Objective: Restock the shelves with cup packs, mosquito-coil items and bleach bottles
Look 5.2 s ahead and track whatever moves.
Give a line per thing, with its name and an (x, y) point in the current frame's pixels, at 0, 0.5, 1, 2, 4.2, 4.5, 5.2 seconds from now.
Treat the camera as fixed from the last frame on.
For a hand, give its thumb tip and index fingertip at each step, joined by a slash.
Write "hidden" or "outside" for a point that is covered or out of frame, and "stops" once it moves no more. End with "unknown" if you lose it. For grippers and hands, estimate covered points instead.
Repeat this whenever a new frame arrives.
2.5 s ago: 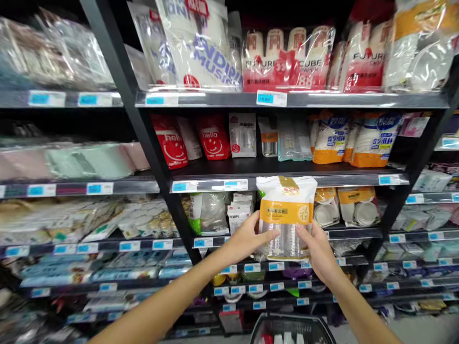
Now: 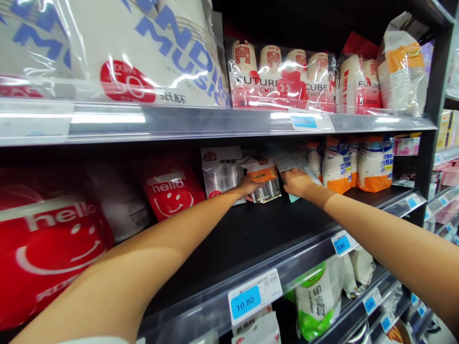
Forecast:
pale teal clear cup pack: (296, 170) (297, 169) (305, 170) hidden (301, 174) stops
left hand: (270, 185)/(264, 179) (271, 186)/(263, 180) (273, 178)/(269, 178) outside outside unknown
right hand: (288, 183)/(284, 180) (282, 187)/(280, 184) (297, 198)/(294, 196) unknown

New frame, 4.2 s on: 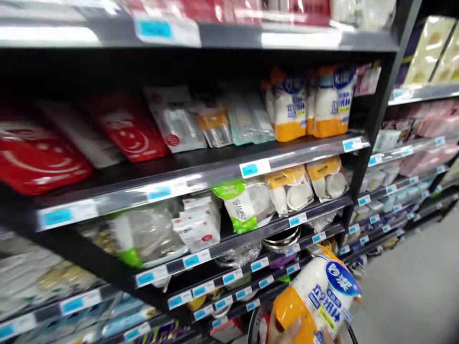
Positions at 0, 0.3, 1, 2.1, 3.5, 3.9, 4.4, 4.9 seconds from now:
orange, white and blue paper cup pack: (318, 301) (310, 285) (284, 208) (306, 104) (311, 105) (326, 99) hidden hidden
left hand: (296, 321)/(289, 302) (274, 343)/(267, 289) (273, 244)/(268, 211) (306, 116)/(294, 116) (301, 134)/(289, 124) (331, 164)/(330, 154) outside outside

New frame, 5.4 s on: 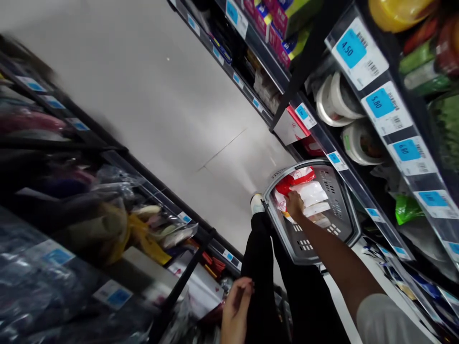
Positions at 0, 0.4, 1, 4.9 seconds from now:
red hello smiley cup pack: (283, 196) (309, 228) hidden hidden
left hand: (247, 283)/(249, 281) (270, 332)/(272, 299) unknown
right hand: (286, 197)/(285, 198) (345, 243)/(330, 230) unknown

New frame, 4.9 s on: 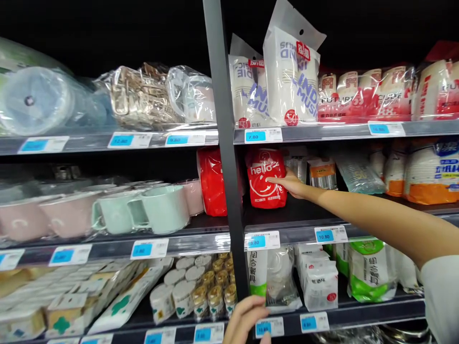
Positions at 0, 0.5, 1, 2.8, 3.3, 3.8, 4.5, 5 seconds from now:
right hand: (267, 179)/(273, 168) (265, 182)/(265, 174) (288, 189)/(294, 181) unknown

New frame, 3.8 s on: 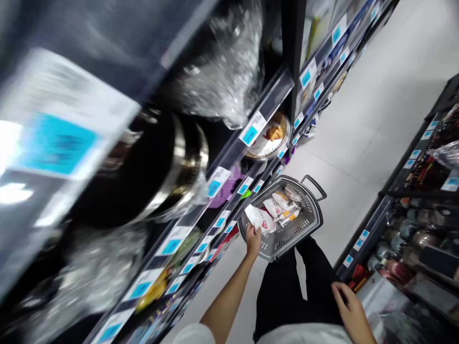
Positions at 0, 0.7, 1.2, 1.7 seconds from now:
white plastic cup pack with red 50 badge: (260, 220) outside hidden hidden
right hand: (332, 287)/(329, 287) outside/(360, 255) unknown

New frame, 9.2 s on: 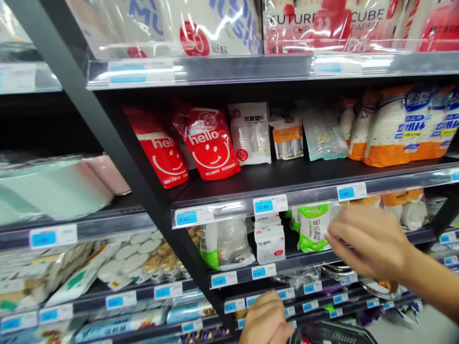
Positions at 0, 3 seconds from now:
left hand: (297, 329)/(280, 342) outside/(358, 312)

